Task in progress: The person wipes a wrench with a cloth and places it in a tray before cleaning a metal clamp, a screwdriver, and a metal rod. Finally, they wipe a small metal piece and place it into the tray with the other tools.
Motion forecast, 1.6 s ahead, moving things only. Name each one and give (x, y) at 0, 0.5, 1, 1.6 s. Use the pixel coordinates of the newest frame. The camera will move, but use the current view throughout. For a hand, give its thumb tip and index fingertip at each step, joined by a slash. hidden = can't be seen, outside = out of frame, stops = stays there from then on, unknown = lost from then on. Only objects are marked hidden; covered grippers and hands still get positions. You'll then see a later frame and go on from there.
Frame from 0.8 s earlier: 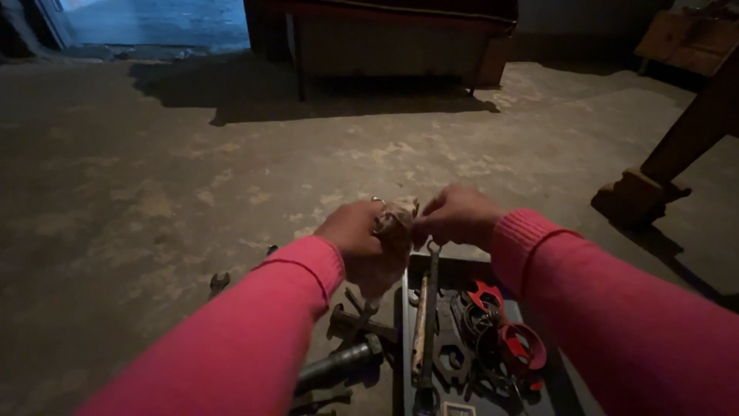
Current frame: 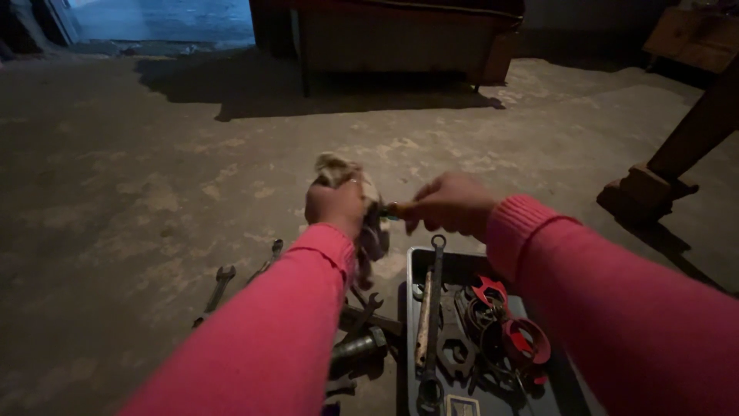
dirty beige cloth: (360, 214) (395, 265) (384, 252) (362, 224)
left hand: (363, 177)/(355, 185) (387, 253)/(397, 230) (379, 255)/(388, 231) (363, 210)/(375, 203)
right hand: (395, 210)/(411, 228) (426, 239)/(438, 257) (413, 236)/(415, 239) (403, 223)/(402, 231)

